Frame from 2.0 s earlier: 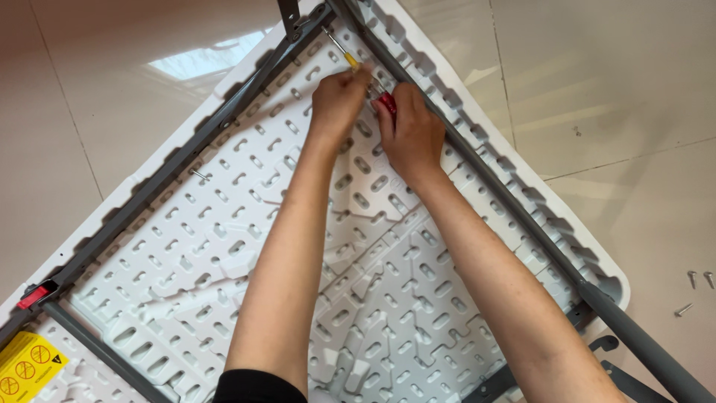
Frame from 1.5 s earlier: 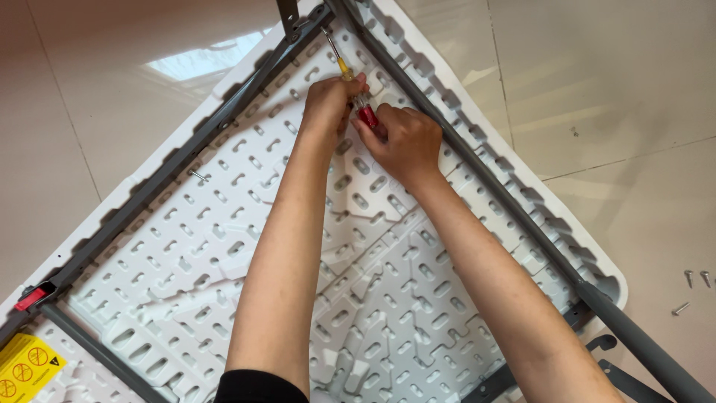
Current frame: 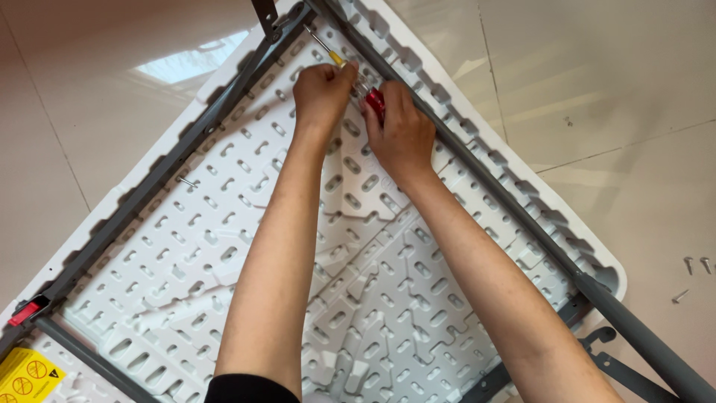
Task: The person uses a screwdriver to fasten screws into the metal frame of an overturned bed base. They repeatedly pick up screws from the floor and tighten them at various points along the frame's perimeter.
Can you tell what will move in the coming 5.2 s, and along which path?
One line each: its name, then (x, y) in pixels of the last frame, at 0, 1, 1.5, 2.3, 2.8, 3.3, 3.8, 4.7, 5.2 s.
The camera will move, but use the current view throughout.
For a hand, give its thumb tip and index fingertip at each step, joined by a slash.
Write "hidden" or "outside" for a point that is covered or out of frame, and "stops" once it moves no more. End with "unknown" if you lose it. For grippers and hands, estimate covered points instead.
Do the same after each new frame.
screwdriver with red and yellow handle: (347, 71) (348, 71) (350, 66) (346, 69) (346, 69) (349, 70) (349, 70) (342, 111) (339, 122)
long silver screw: (307, 27) (307, 27) (307, 27) (307, 27) (307, 27) (307, 27) (307, 27) (287, 94) (172, 196)
left hand: (353, 66)/(347, 94) (355, 62)/(353, 85) (357, 57)/(356, 84) (352, 68)/(350, 85) (357, 63)/(349, 90) (360, 59)/(344, 78) (342, 59)/(351, 80) (299, 80)/(295, 79) (177, 196)/(172, 186)
right hand: (367, 105)/(381, 99) (371, 102)/(385, 103) (375, 96)/(385, 88) (370, 96)/(385, 100) (371, 103)/(384, 90) (373, 98)/(388, 97) (371, 98)/(386, 93) (353, 122)/(367, 120) (350, 140)/(363, 126)

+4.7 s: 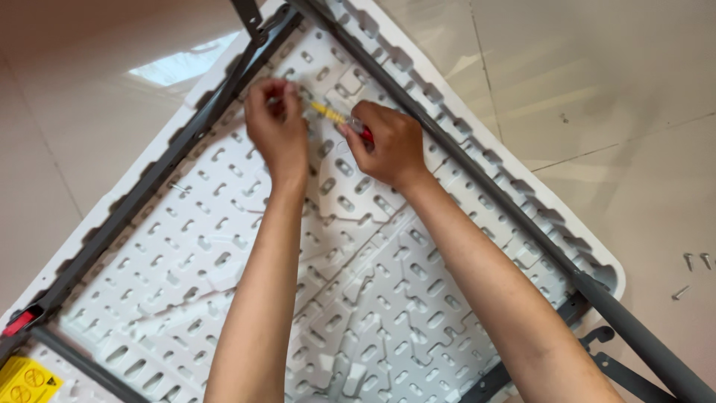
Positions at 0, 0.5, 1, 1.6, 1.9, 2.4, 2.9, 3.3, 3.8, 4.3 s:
screwdriver with red and yellow handle: (332, 115) (330, 126) (356, 191) (357, 244) (351, 243) (341, 249) stops
long silver screw: (277, 101) (167, 208) (219, 241) (286, 283) (334, 265) (319, 292) (240, 393) outside outside (650, 383)
long silver screw: (179, 188) (179, 188) (163, 213) (300, 253) (368, 274) (335, 298) (288, 370) (342, 396) outside (661, 394)
left hand: (288, 87)/(284, 86) (176, 205)/(170, 196) (168, 212)/(159, 209) (297, 281)/(290, 278) (344, 260)/(340, 261) (318, 285)/(325, 277) (257, 375)/(261, 364) (319, 402)/(323, 390) outside outside
right hand: (341, 125)/(355, 123) (340, 143)/(352, 129) (379, 215)/(369, 203) (369, 275)/(365, 252) (359, 275)/(358, 259) (329, 294)/(332, 286) (284, 371)/(283, 359) (340, 397)/(341, 389) outside/(483, 402) (642, 383)/(641, 376)

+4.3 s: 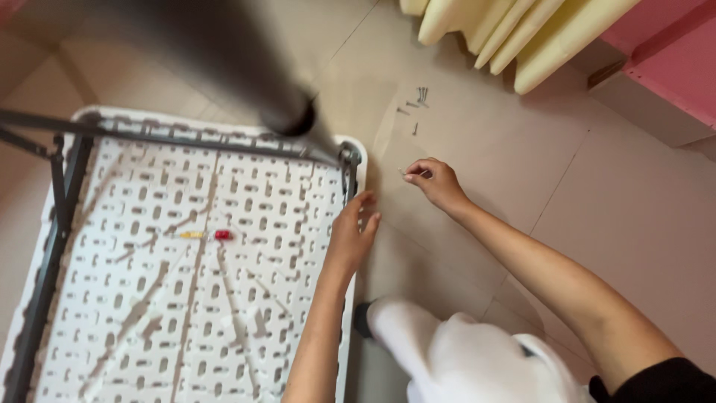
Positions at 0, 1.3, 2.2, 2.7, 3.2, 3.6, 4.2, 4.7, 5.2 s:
screwdriver with red and yellow handle: (201, 235) hidden (181, 224) (171, 223) (128, 339) outside outside stops
long silver screw: (407, 174) (431, 112) (431, 112) hidden hidden hidden hidden hidden hidden
long silver screw: (416, 175) (427, 115) (427, 115) hidden hidden hidden hidden hidden hidden
left hand: (377, 216)/(369, 192) (264, 276)/(264, 265) (188, 326)/(169, 310) outside outside outside outside outside outside
right hand: (407, 177)/(408, 176) (380, 232)/(375, 231) (202, 241)/(188, 221) (186, 230)/(176, 222) (140, 343)/(129, 327) outside outside outside outside

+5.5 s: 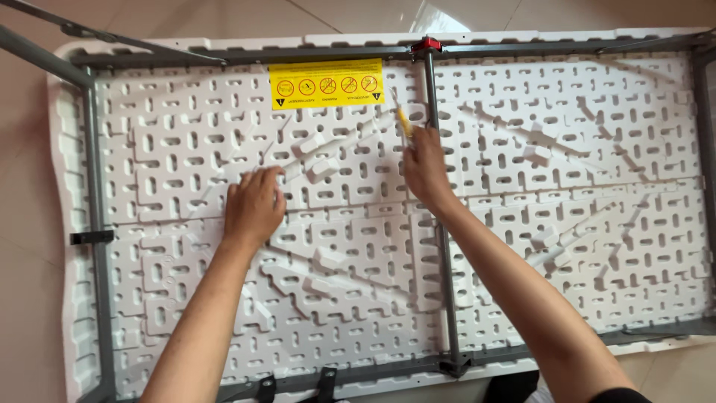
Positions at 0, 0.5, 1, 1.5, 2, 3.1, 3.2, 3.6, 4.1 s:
screwdriver with red and yellow handle: (405, 123) (389, 94) (389, 91) (389, 91) (390, 91) (388, 98) (389, 99) (388, 98) (383, 97)
left hand: (281, 198)/(280, 175) (351, 138)/(337, 102) (352, 139)/(339, 106) (353, 139)/(340, 105) (352, 138)/(340, 104) (391, 101)/(383, 102) (393, 100)/(384, 100) (390, 97)/(391, 105) (384, 91)/(380, 97)
right hand: (410, 147)/(411, 132) (388, 102)/(393, 106) (388, 103)/(393, 104) (389, 104)/(392, 105) (387, 118)/(396, 104) (423, 135)/(445, 112) (424, 137)/(444, 114) stops

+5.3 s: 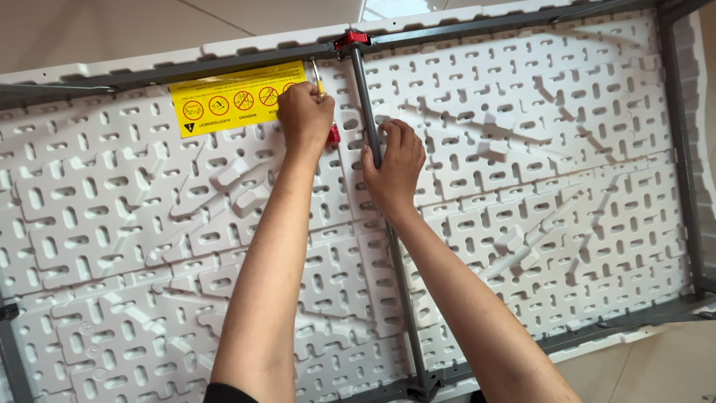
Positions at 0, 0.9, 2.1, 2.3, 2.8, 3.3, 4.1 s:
left hand: (325, 97)/(322, 99) (334, 115)/(310, 82) (337, 140)/(321, 91) (338, 141)/(321, 91) (339, 142)/(324, 92) (339, 141)/(322, 91) (331, 122)/(317, 118)

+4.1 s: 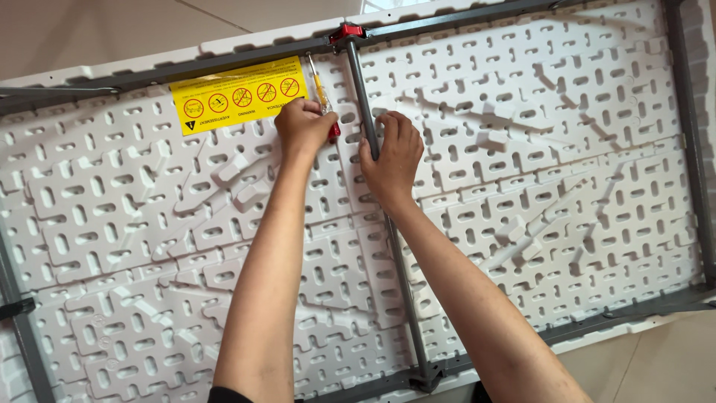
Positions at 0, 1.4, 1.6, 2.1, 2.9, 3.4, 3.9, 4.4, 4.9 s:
left hand: (332, 116)/(319, 112) (335, 103)/(321, 110) (329, 105)/(315, 108) (336, 108)/(314, 107) (330, 105)/(319, 103) (331, 102)/(312, 94) (324, 101)/(311, 91) (322, 102)/(311, 96) (328, 102)/(311, 98)
right hand: (365, 142)/(381, 118) (329, 135)/(338, 128) (323, 137)/(340, 122) (324, 138)/(338, 126) (320, 139)/(338, 123) (328, 139)/(336, 127) (323, 137)/(335, 132) (319, 138)/(336, 135) (321, 138)/(336, 123)

